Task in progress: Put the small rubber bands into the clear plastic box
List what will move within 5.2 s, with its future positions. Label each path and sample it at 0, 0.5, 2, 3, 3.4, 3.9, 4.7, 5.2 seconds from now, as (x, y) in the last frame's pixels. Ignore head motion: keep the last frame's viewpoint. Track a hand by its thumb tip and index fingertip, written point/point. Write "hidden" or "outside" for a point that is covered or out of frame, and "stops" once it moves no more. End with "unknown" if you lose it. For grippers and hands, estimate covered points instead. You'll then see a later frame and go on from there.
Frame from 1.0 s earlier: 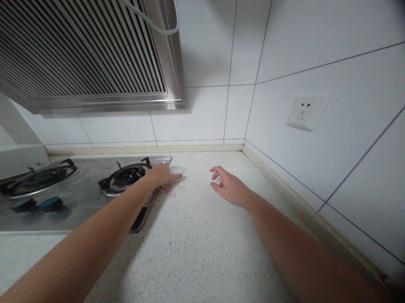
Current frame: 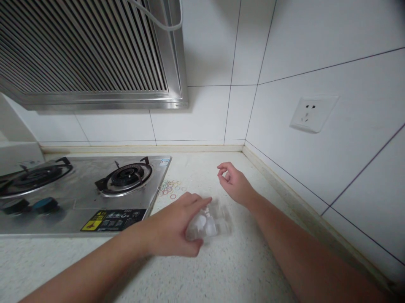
clear plastic compartment box: (210, 222) (212, 244) (212, 245) (212, 244) (209, 243) (206, 249) stops
clear plastic lid: (210, 218) (211, 239) (210, 205) (209, 209) (208, 209) (209, 210) (206, 205) (206, 202)
left hand: (197, 245)/(216, 201) (194, 271)/(216, 209) (190, 227)/(192, 226) (193, 267)/(202, 228) (184, 252)/(207, 223) (188, 233)/(198, 228) (187, 212)/(187, 219) (189, 208)/(186, 216)
right hand: (221, 178)/(218, 169) (213, 190)/(208, 185) (214, 196)/(216, 200) (212, 195)/(211, 197) (212, 196)/(210, 198) (212, 201)/(211, 201) (211, 194)/(208, 195) (209, 194)/(207, 193)

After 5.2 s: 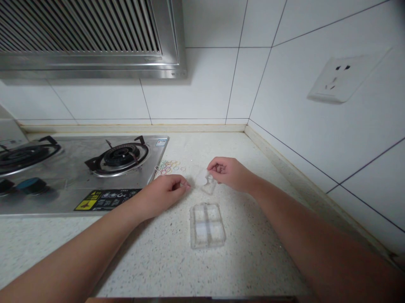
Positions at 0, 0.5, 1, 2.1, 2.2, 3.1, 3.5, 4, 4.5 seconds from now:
clear plastic compartment box: (208, 226) (208, 226) (208, 226) (208, 226) (208, 226) (208, 226) (208, 226) (216, 218) (225, 213)
clear plastic lid: (207, 182) (205, 188) (206, 189) (207, 186) (207, 186) (205, 191) (206, 191) (210, 187) (217, 185)
left hand: (189, 187)/(186, 195) (189, 188)/(190, 191) (188, 188)/(189, 181) (147, 159)/(148, 158) (146, 160)/(146, 160) (173, 195)/(166, 194) (196, 272)/(191, 217) (210, 250)/(213, 202) (213, 212)/(210, 177)
right hand: (211, 173)/(208, 172) (207, 185)/(205, 180) (212, 177)/(201, 176) (214, 175)/(211, 170) (214, 177)/(212, 172) (212, 180)/(207, 181) (210, 180)/(205, 181) (223, 178)/(219, 176) (223, 189)/(225, 187)

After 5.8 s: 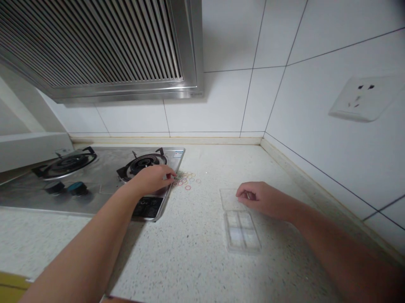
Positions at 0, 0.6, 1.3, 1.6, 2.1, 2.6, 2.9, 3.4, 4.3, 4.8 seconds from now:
small white rubber band: hidden hidden hidden hidden (176, 177) (206, 191) (225, 202) stops
left hand: (174, 179)/(175, 178) (175, 181)/(176, 180) (173, 180)/(173, 179) (174, 180)/(173, 180) (175, 176)/(174, 178) (208, 184)/(206, 192) (227, 201)/(226, 200) (224, 201)/(225, 199) (225, 206)/(222, 209) (223, 205)/(220, 209)
right hand: (241, 200)/(240, 201) (243, 215)/(245, 214) (234, 214)/(242, 215) (235, 215)/(243, 216) (234, 214)/(241, 218) (230, 201)/(232, 205) (225, 205)/(228, 208) (228, 205)/(232, 209) (230, 203)/(232, 207) (230, 208)/(231, 209)

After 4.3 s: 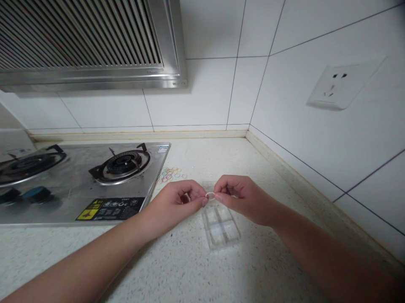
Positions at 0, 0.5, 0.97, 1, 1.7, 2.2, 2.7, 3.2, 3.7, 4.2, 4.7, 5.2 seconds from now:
small white rubber band: (211, 195) (209, 197) (209, 201) (210, 201) (209, 198) (212, 205) (213, 216) stops
left hand: (208, 200)/(206, 203) (207, 199)/(204, 203) (204, 204)/(203, 206) (204, 205)/(203, 207) (200, 203)/(200, 204) (187, 192)/(188, 194) (188, 195)/(189, 196) (173, 176)/(173, 177) (158, 164)/(157, 167) (159, 165)/(158, 169) (160, 170)/(160, 172) (164, 176)/(164, 177)
right hand: (213, 196)/(216, 200) (214, 201)/(215, 202) (212, 205)/(212, 203) (212, 205)/(212, 204) (211, 199)/(213, 201) (213, 209)/(214, 211) (218, 217)/(218, 219) (219, 202)/(220, 207) (226, 190)/(226, 196) (226, 189)/(227, 194) (228, 193)/(227, 197) (227, 196)/(227, 201)

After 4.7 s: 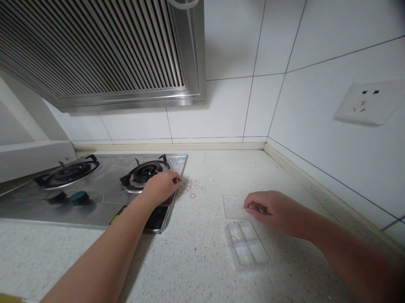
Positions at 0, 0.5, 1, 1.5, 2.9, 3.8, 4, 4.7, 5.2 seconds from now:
small white rubber band: hidden hidden hidden hidden (226, 204) (234, 214) (235, 214) (237, 212) (236, 217)
left hand: (181, 182)/(180, 183) (184, 187)/(183, 188) (185, 186)/(182, 188) (185, 186)/(182, 187) (223, 204)/(224, 206) (231, 212)/(232, 215) (234, 214)/(233, 214) (233, 210)/(234, 222) (234, 214)/(232, 223)
right hand: (251, 210)/(250, 214) (250, 213)/(250, 218) (250, 214)/(249, 217) (250, 216)/(249, 219) (239, 214)/(236, 215) (239, 221)/(239, 221) (239, 221)/(240, 220) (247, 216)/(244, 215) (245, 217)/(242, 217)

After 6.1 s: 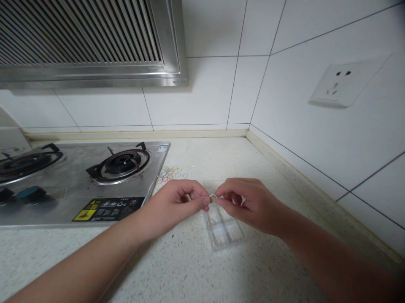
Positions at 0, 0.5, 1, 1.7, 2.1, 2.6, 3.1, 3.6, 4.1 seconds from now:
small white rubber band: (213, 198) (222, 204) (226, 213) stops
left hand: (211, 200)/(208, 209) (204, 200)/(206, 206) (202, 201)/(202, 208) (200, 200)/(200, 207) (193, 189)/(192, 193) (162, 166)/(161, 168) (164, 178)/(161, 177) (159, 176)/(158, 176) (160, 175)/(159, 176)
right hand: (219, 202)/(220, 203) (226, 202)/(226, 204) (237, 213)/(238, 218) (231, 207)/(233, 214) (232, 186)/(228, 187) (233, 187)/(229, 189) (233, 187)/(230, 190) stops

